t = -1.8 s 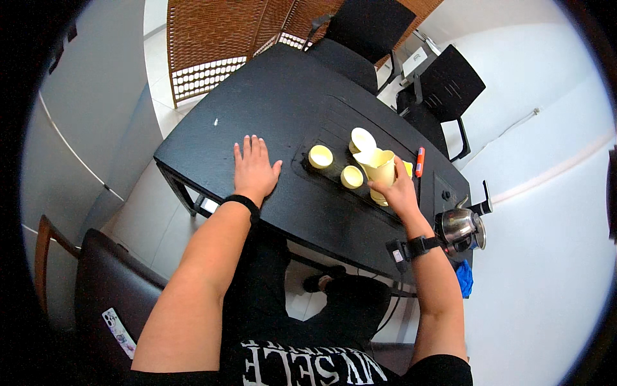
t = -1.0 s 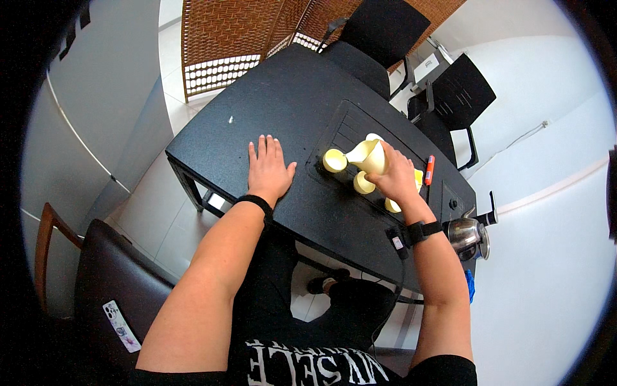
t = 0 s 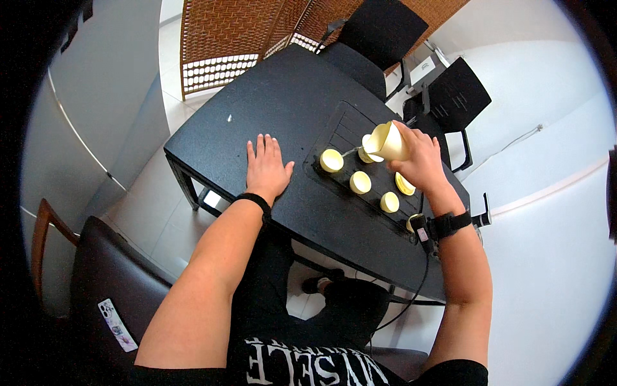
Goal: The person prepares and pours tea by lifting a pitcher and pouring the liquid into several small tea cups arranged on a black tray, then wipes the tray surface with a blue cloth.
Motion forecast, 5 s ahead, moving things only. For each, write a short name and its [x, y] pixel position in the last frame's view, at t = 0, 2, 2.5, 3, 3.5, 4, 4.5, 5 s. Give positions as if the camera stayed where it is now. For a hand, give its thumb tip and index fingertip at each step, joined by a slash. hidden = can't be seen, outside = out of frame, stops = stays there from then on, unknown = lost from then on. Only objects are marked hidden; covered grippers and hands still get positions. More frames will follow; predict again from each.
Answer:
yellow tea pitcher: [388, 142] [371, 225] stops
small yellow tea cup: [331, 160] [331, 160] [331, 160] [322, 156] [352, 167] [406, 213] [408, 222] [410, 223]
right hand: [394, 165]/[396, 123] [399, 251]/[421, 243] [417, 258]/[430, 263] [423, 264]/[425, 262] [423, 260]/[421, 264] stops

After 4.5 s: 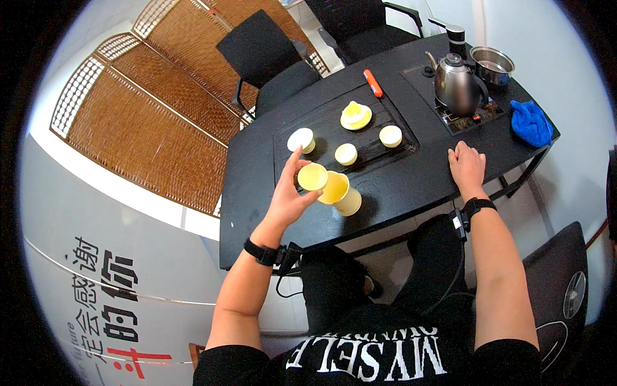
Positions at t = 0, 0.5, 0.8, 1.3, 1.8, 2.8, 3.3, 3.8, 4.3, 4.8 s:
small yellow tea cup: [312, 178] [316, 176] [317, 175] [315, 173] [310, 170] [313, 170] [282, 168] [280, 187] stops
left hand: [320, 192]/[300, 146] [321, 191]/[306, 144] [320, 192]/[307, 143] [317, 188]/[309, 142] [311, 183]/[305, 139] [311, 184]/[333, 157] [296, 174]/[269, 152] [290, 193]/[268, 175] [303, 184]/[282, 157] [322, 180]/[300, 158]

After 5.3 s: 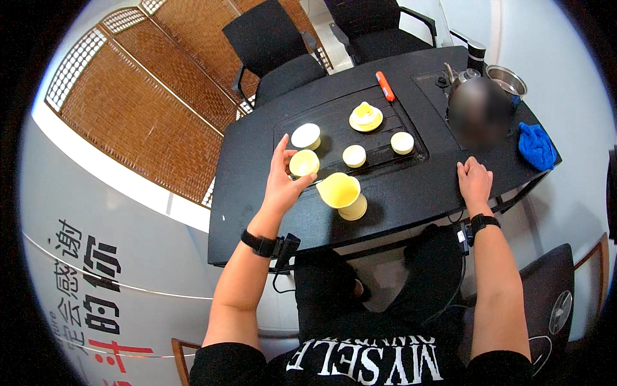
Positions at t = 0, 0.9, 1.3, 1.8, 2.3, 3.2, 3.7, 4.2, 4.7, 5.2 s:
small yellow tea cup: [304, 164] [327, 175] [327, 173] [324, 167] [318, 160] [319, 164] [316, 169] stops
left hand: [315, 176]/[286, 137] [333, 191]/[314, 143] [330, 188]/[318, 140] [325, 181]/[316, 133] [315, 172]/[313, 125] [324, 178]/[311, 138] [323, 177]/[301, 151] [304, 188]/[294, 165] [252, 208]/[254, 213] [271, 205]/[259, 202]
right hand: [460, 164]/[468, 173] [458, 163]/[465, 171] [458, 164]/[465, 171] [458, 163]/[465, 171] [458, 163]/[465, 171] [460, 164]/[467, 172] [462, 166]/[470, 174] [460, 165]/[468, 171] [459, 164]/[467, 171] [472, 158]/[478, 170]

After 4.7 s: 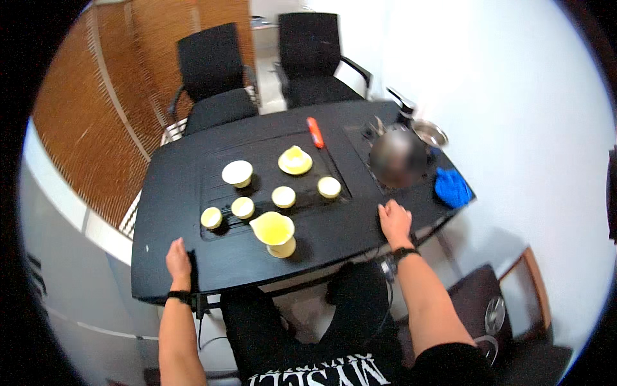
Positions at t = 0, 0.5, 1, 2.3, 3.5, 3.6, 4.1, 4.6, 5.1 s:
small yellow tea cup: [329, 187] [329, 187] [329, 187] [323, 184] [291, 207] [292, 208] [289, 208] [289, 204] [288, 201]
left hand: [178, 240]/[178, 246] [197, 239]/[184, 234] [203, 237]/[185, 229] stops
right hand: [380, 207]/[387, 213] [392, 202]/[397, 211] [401, 191]/[402, 201] [318, 195]/[330, 167] [290, 223]/[298, 187] [290, 223]/[297, 188] [289, 224]/[295, 188] [291, 220]/[293, 182] [296, 217]/[288, 180]

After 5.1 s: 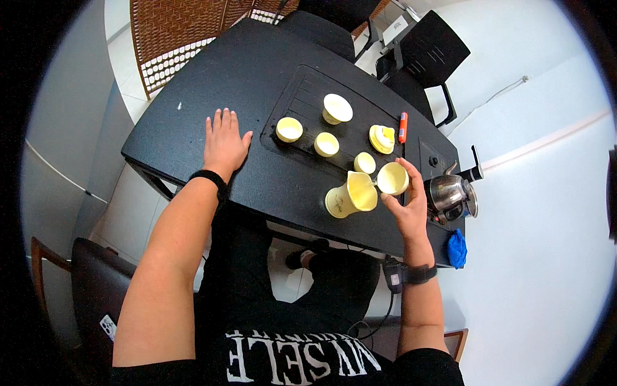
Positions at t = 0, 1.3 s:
right hand: [384, 195]/[400, 161] [386, 183]/[400, 179]

